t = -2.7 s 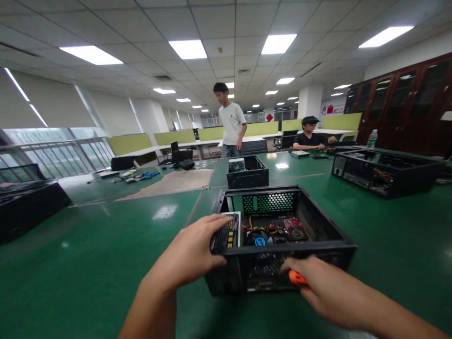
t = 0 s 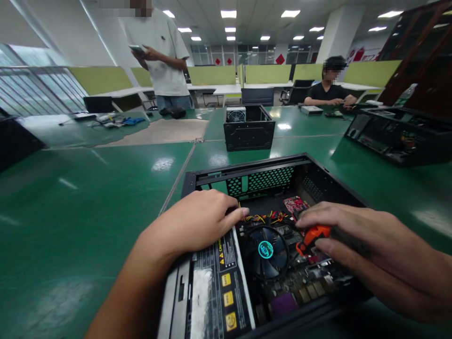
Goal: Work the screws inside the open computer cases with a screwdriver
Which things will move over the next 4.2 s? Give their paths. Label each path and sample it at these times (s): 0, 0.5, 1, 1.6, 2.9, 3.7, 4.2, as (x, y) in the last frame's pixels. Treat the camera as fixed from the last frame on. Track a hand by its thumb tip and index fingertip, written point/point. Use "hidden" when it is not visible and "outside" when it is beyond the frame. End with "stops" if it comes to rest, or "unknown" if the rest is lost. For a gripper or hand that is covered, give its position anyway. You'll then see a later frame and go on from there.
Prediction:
open black computer case with blue-logo fan: (265, 254) (266, 254) (265, 254) (272, 257) (274, 258) (270, 252) (269, 249)
orange and black screwdriver: (311, 239) (313, 245) (313, 252) (269, 261) (273, 280) (253, 209) (251, 213)
left hand: (250, 214)/(241, 220) (249, 213)/(239, 220) (249, 214)/(238, 220) (246, 210)/(232, 224) (244, 209)/(228, 224) (241, 208)/(230, 220) (239, 209)/(229, 220)
right hand: (323, 245)/(297, 229) (330, 253)/(302, 233) (319, 258)/(304, 242) (285, 274)/(251, 255) (285, 295)/(249, 283) (257, 216)/(230, 206) (252, 220)/(232, 213)

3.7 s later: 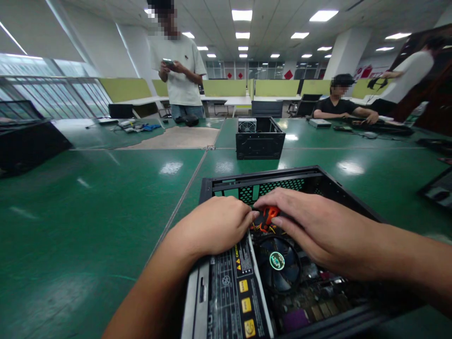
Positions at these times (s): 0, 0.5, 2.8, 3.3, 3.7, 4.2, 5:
open black computer case with blue-logo fan: (282, 262) (282, 259) (285, 228) (268, 169) (268, 169) (268, 169) (272, 189)
orange and black screwdriver: (268, 217) (267, 220) (314, 284) (318, 237) (318, 237) (318, 237) (391, 207)
left hand: (257, 215)/(244, 226) (255, 215)/(243, 226) (239, 271)/(282, 234) (263, 223)/(256, 221) (261, 222)/(255, 219) (262, 220)/(256, 218) (274, 202)/(263, 196)
right hand: (277, 222)/(252, 211) (272, 226)/(252, 219) (297, 256)/(297, 258) (283, 233)/(272, 213) (284, 234)/(272, 215) (284, 234)/(272, 215) (422, 208)/(403, 165)

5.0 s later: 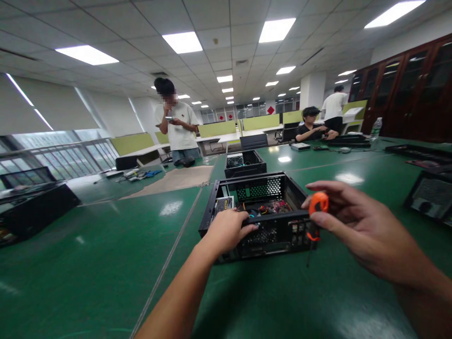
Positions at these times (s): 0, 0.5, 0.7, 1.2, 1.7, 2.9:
open black computer case with blue-logo fan: (256, 217) (262, 274) (260, 276) (266, 282) stops
orange and black screwdriver: (315, 218) (298, 260) (297, 271) (295, 280) (263, 284) (247, 248)
left hand: (255, 228)/(247, 224) outside/(253, 310) (240, 286)/(244, 252) (247, 251)/(246, 252) (246, 251)/(244, 252) (237, 238)/(233, 250)
right hand: (313, 218)/(304, 190) (300, 258)/(282, 246) (299, 270)/(278, 259) (297, 279)/(275, 265) (267, 278)/(247, 272) (250, 249)/(234, 241)

